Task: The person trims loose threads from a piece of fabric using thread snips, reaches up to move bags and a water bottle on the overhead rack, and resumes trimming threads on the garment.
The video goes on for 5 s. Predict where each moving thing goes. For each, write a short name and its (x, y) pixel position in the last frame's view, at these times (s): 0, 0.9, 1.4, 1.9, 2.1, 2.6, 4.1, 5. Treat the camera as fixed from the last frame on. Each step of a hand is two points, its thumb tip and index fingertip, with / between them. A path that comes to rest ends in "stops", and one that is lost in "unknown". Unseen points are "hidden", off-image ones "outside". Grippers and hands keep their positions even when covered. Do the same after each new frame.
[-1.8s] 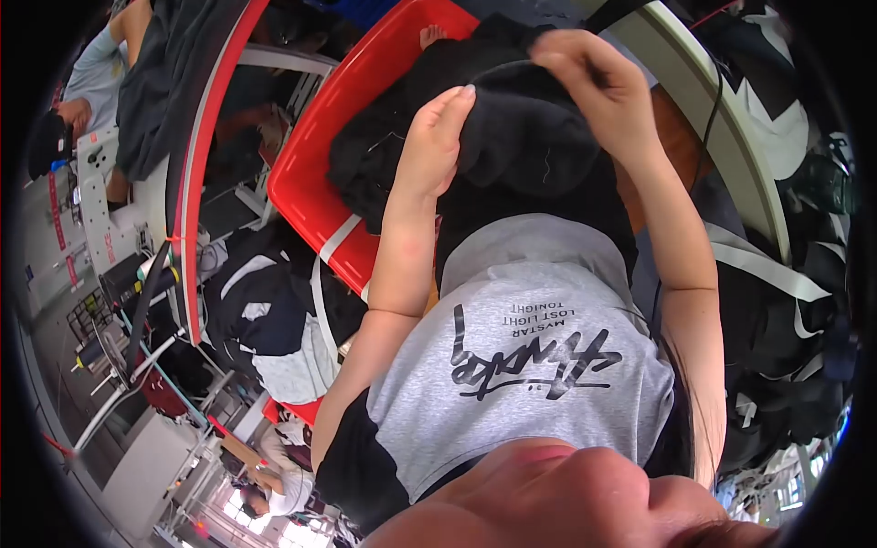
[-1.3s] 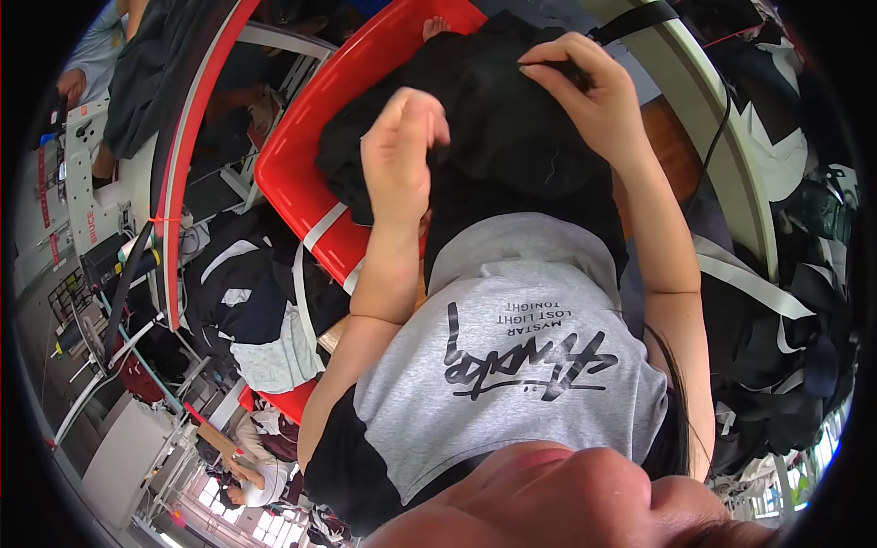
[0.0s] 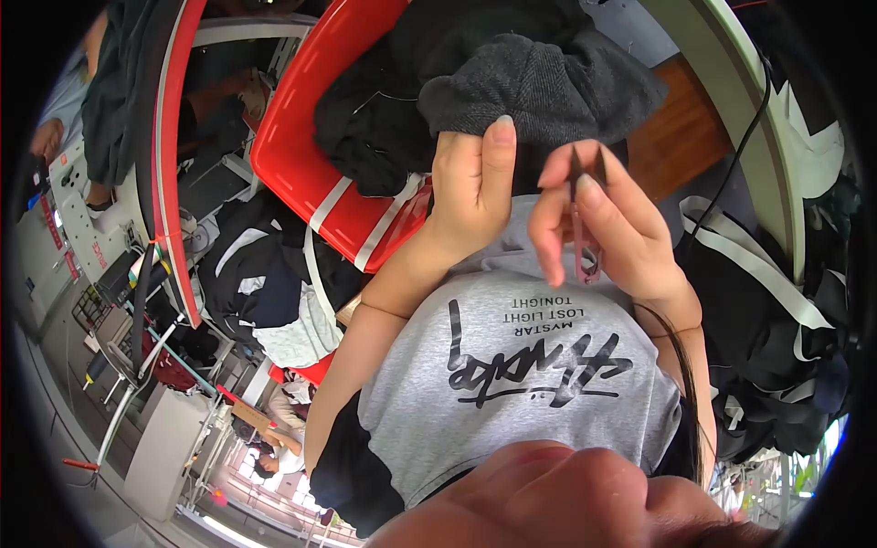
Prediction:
dark gray garment: (528, 82) (528, 78) (526, 78) (517, 77) (510, 76) (500, 59) (560, 72) (599, 111)
pink thread snips: (586, 212) (562, 189) (608, 168) (606, 140) (602, 132) (586, 107) (559, 158) (525, 202)
left hand: (503, 133)/(512, 109) (507, 135)/(522, 128) (513, 137)/(524, 121) (525, 137)/(527, 142) (524, 142)/(515, 160) (485, 128)/(481, 171) (492, 127)/(521, 141) (466, 142)/(492, 147)
right hand: (590, 174)/(545, 187) (550, 140)/(521, 175) (598, 138)/(577, 159) (557, 136)/(568, 123) (561, 133)/(572, 121) (548, 130)/(544, 119) (567, 168)/(577, 145) (526, 214)/(544, 194)

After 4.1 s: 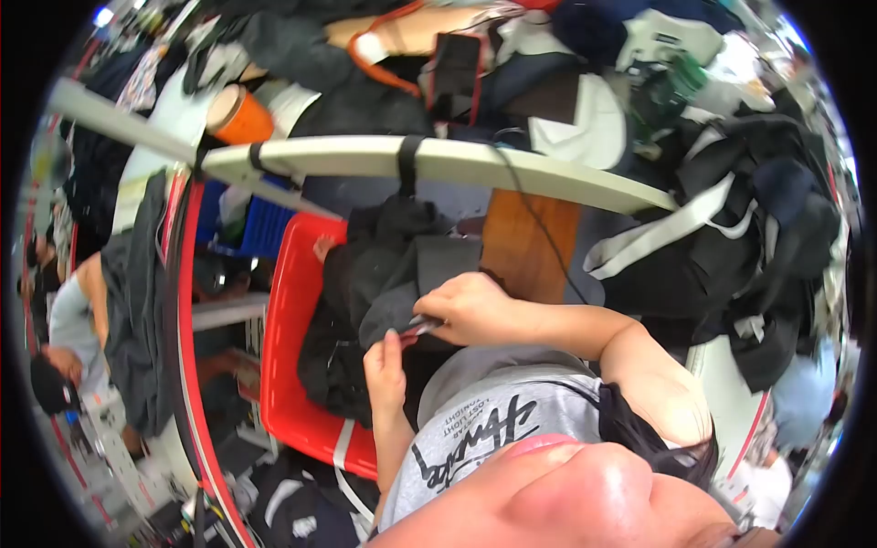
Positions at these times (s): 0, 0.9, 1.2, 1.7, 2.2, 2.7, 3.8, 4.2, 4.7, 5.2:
dark gray garment: (397, 281) (427, 285) (406, 286) (379, 297) (386, 309) (384, 248) (392, 274) (364, 365) (376, 373) (390, 351)
pink thread snips: (422, 326) (420, 361) (420, 349) (422, 339) (449, 323) hidden (417, 331) (395, 343) (407, 329) (436, 373)
left hand: (385, 333)/(409, 330) (377, 349)/(392, 343) (384, 343)/(407, 349) (392, 348)/(378, 343) (389, 352)/(387, 352) (362, 260)/(367, 263) (363, 291)/(370, 292) (355, 391)/(376, 386) (368, 390)/(387, 391) (382, 373)/(400, 374)
right hand: (432, 328)/(424, 313) (427, 367)/(425, 350) (431, 348)/(422, 337) (427, 343)/(417, 331) (416, 333)/(408, 326) (384, 286)/(376, 304) (397, 340)/(392, 337) (368, 361)/(361, 354) (389, 345)/(378, 322) (430, 379)/(433, 386)

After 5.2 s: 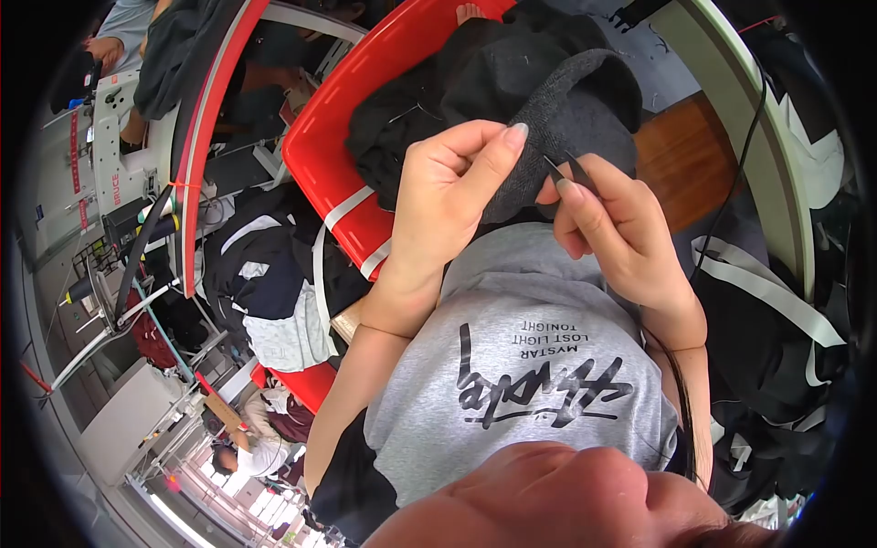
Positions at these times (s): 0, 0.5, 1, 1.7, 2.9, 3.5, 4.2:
dark gray garment: (548, 107) (554, 101) (556, 103) (560, 91) (563, 88) (557, 98) (558, 101)
pink thread snips: (578, 189) (573, 185) (568, 181) (611, 176) (603, 175) (591, 197) (570, 185)
left hand: (513, 127)/(531, 149) (525, 129)/(538, 153) (527, 130)/(530, 163) (544, 142)/(541, 169) (537, 129)/(541, 158) (529, 108)/(526, 151) (536, 117)/(536, 159)

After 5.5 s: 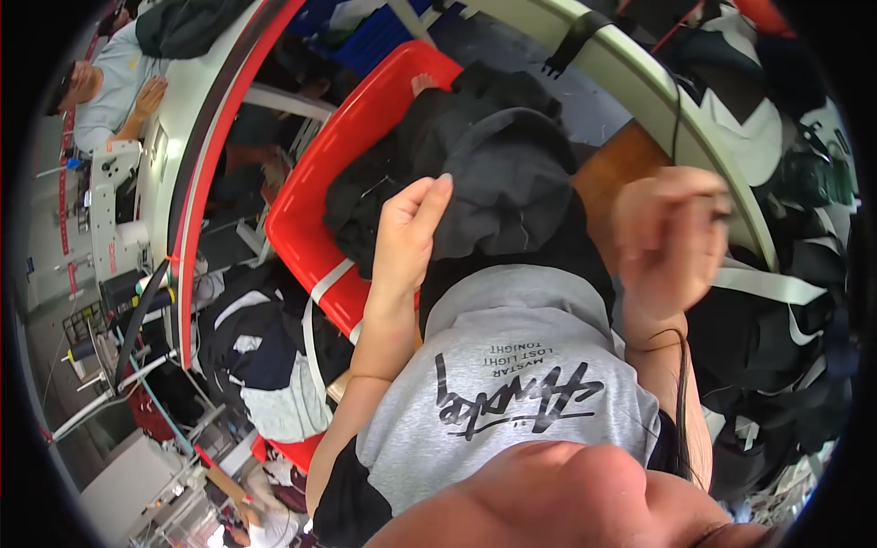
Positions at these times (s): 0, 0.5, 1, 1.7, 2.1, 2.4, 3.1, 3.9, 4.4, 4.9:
dark gray garment: (493, 164) (495, 192) (505, 289) (457, 390) (446, 256) (465, 212) (497, 164) (495, 168) (492, 173) (500, 172)
pink thread snips: (715, 210) (536, 440) (392, 526) (473, 378) (515, 278) (541, 235) (541, 229) (523, 242) (513, 247) (515, 246)
left hand: (445, 178)/(456, 203) (431, 237)/(435, 263) (424, 301)/(431, 321) (412, 430)/(436, 418) (436, 277)/(456, 294) (456, 223)/(469, 235) (496, 170)/(507, 210) (494, 179)/(498, 214) (494, 186)/(506, 208) (495, 186)/(509, 207)
right hand: (691, 201)/(664, 186) (502, 414)/(524, 403) (413, 492)/(423, 505) (448, 464)/(428, 460) (484, 300)/(457, 255) (499, 227)/(504, 180) (529, 227)/(521, 240) (513, 248)/(508, 249) (502, 255)/(506, 258) (502, 255)/(511, 261)

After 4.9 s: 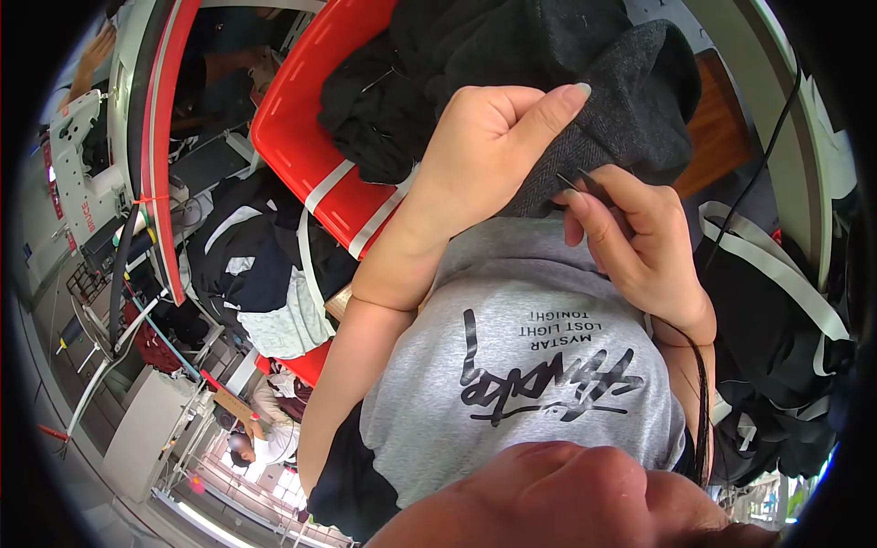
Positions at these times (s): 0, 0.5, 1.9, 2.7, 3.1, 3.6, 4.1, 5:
pink thread snips: (589, 192) (590, 191) (610, 170) (591, 167) (596, 169) (593, 173) (594, 177) (600, 158)
left hand: (577, 96)/(587, 130) (580, 87)/(587, 150) (553, 119)/(545, 159) (550, 119)/(541, 149) (554, 111)/(545, 143) (561, 119)/(548, 149) (565, 118)/(544, 152) (565, 135)/(542, 169)
right hand: (570, 203)/(579, 212) (575, 203)/(591, 220) (586, 174)/(586, 181) (574, 175)/(575, 184) (578, 177)/(578, 184) (576, 183)/(580, 187) (575, 186)/(582, 191) (583, 167)/(580, 170)

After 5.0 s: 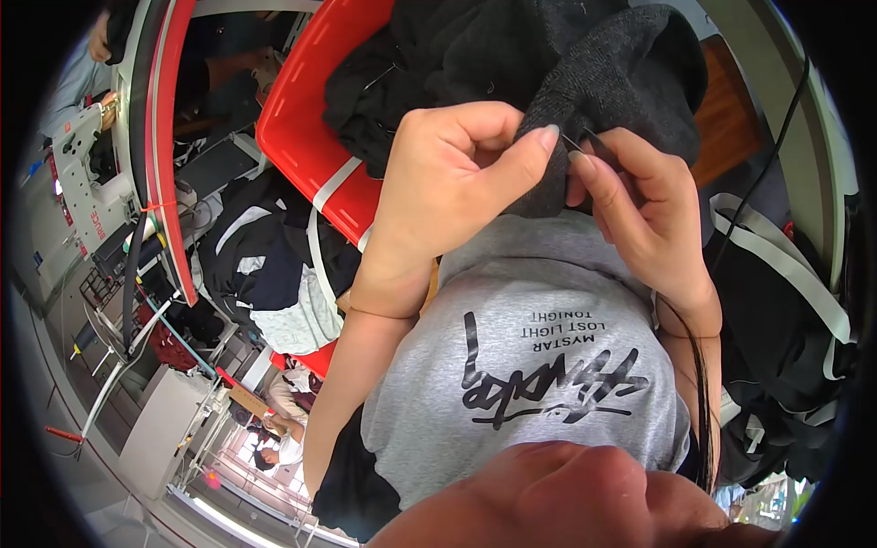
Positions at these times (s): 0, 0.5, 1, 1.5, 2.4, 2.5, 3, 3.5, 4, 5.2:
dark gray garment: (582, 75) (581, 76) (581, 75) (579, 71) (579, 70) (579, 70) (584, 69) (580, 26) (661, 176) (578, 18)
pink thread snips: (596, 156) (596, 172) (593, 168) (594, 163) (594, 167) (594, 166) (595, 161) (645, 138) (717, 351) (649, 103)
left hand: (553, 134)/(531, 170) (559, 128)/(530, 166) (562, 116)/(533, 162) (563, 112)/(533, 161) (562, 115)/(538, 157) (563, 113)/(539, 155) (561, 118)/(550, 153) (555, 142)/(557, 148) (614, 360)/(670, 303) (555, 120)/(569, 86)
right hand: (576, 166)/(575, 168) (579, 187)/(587, 182) (580, 186)/(588, 182) (579, 184)/(590, 181) (576, 186)/(587, 183) (577, 185)/(588, 182) (577, 178)/(587, 182) (600, 172)/(611, 141) (596, 389)/(679, 280) (597, 99)/(570, 78)

